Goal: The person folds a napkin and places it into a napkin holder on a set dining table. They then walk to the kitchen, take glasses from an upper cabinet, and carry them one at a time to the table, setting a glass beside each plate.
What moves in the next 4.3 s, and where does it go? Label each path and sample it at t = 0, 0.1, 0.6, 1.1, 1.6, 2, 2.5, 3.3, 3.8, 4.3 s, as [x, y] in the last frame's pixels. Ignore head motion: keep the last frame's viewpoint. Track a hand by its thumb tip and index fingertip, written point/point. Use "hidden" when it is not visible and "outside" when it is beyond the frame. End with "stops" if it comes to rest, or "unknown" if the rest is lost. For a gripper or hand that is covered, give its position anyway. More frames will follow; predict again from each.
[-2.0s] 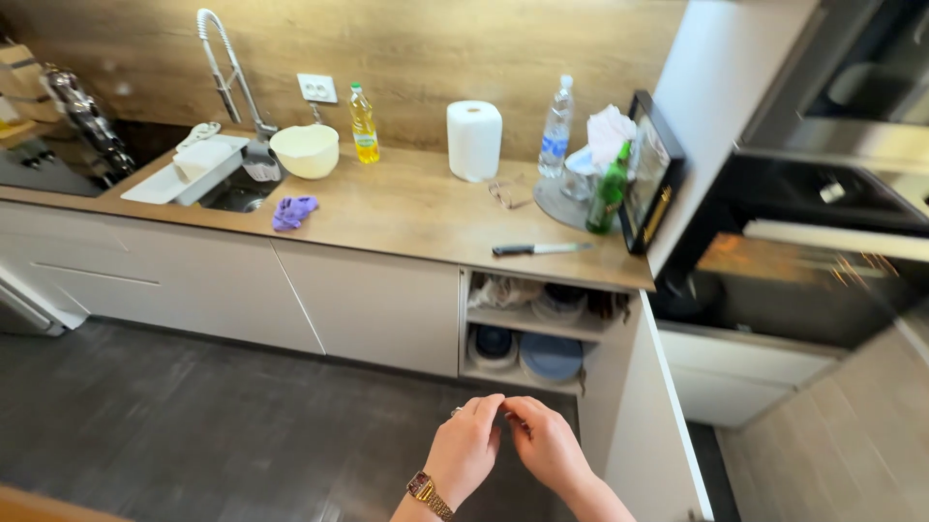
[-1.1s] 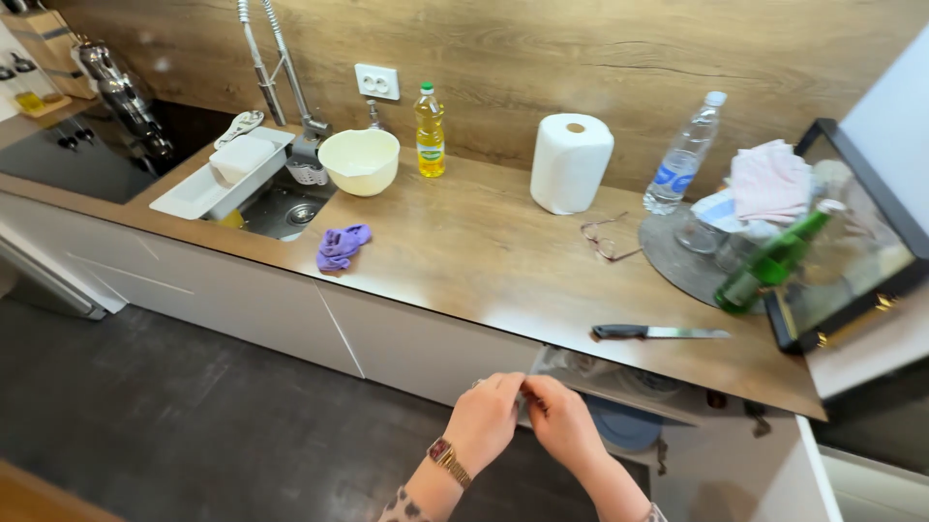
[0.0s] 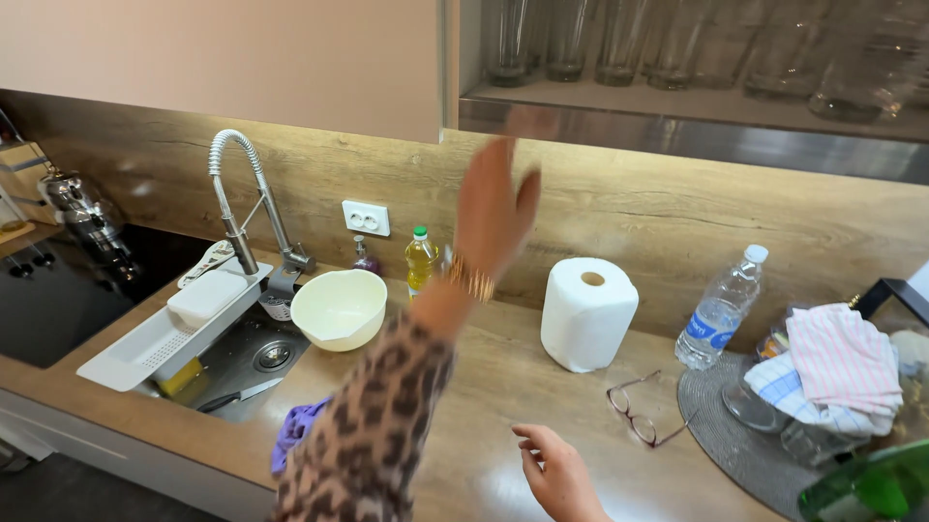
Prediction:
clear drinking glass: [509, 41] [509, 41] [527, 27] [555, 56] [613, 273] [685, 494] outside hidden hidden hidden
left hand: [533, 170]/[519, 146] [530, 98]/[508, 68] [525, 51]/[514, 45] [560, 48]/[544, 44] [629, 334]/[616, 285] outside/[674, 494] outside unknown
right hand: [528, 452]/[515, 433] [532, 443]/[519, 426] [564, 436]/[551, 415] [558, 423]/[550, 403] [583, 445]/[587, 418] outside outside unknown

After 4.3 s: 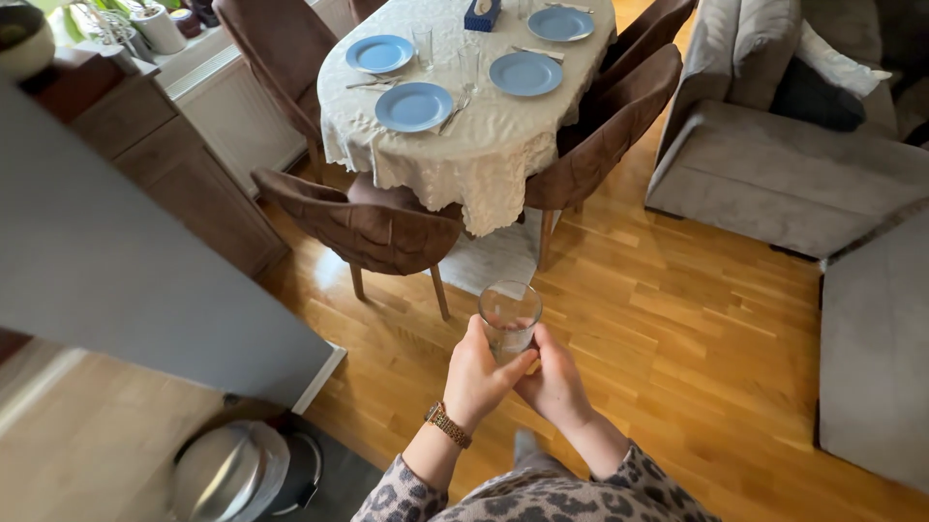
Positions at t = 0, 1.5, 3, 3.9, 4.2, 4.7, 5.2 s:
clear drinking glass: [509, 319] [519, 83] [499, 33] [503, 40] [503, 40] [503, 40] hidden
left hand: [537, 355]/[502, 327] [530, 58]/[509, 49] [502, 34]/[490, 29] [500, 34]/[491, 27] [493, 33]/[488, 23] [469, 57]/[463, 43] [441, 89]/[433, 81]
right hand: [505, 367]/[513, 317] [507, 92]/[521, 77] [490, 18]/[504, 8] [499, 36]/[513, 17] [499, 36]/[498, 17] [472, 58]/[462, 44] [448, 92]/[428, 82]

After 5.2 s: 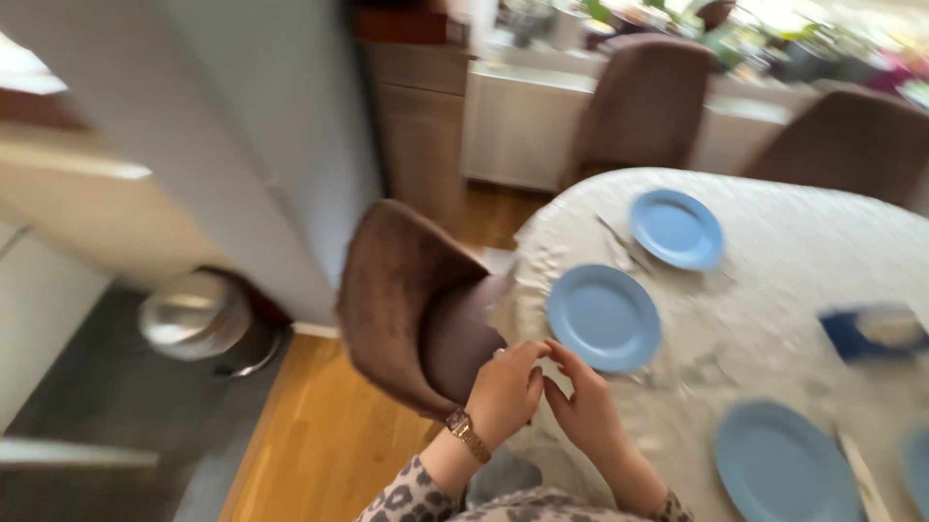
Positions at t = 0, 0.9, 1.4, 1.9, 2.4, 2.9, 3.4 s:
white cabinet door: [70, 467] [70, 467] [70, 467] [70, 467] [70, 467] outside outside
left hand: [536, 371]/[550, 350] outside outside outside outside outside outside
right hand: [548, 380]/[547, 342] outside outside outside outside outside outside

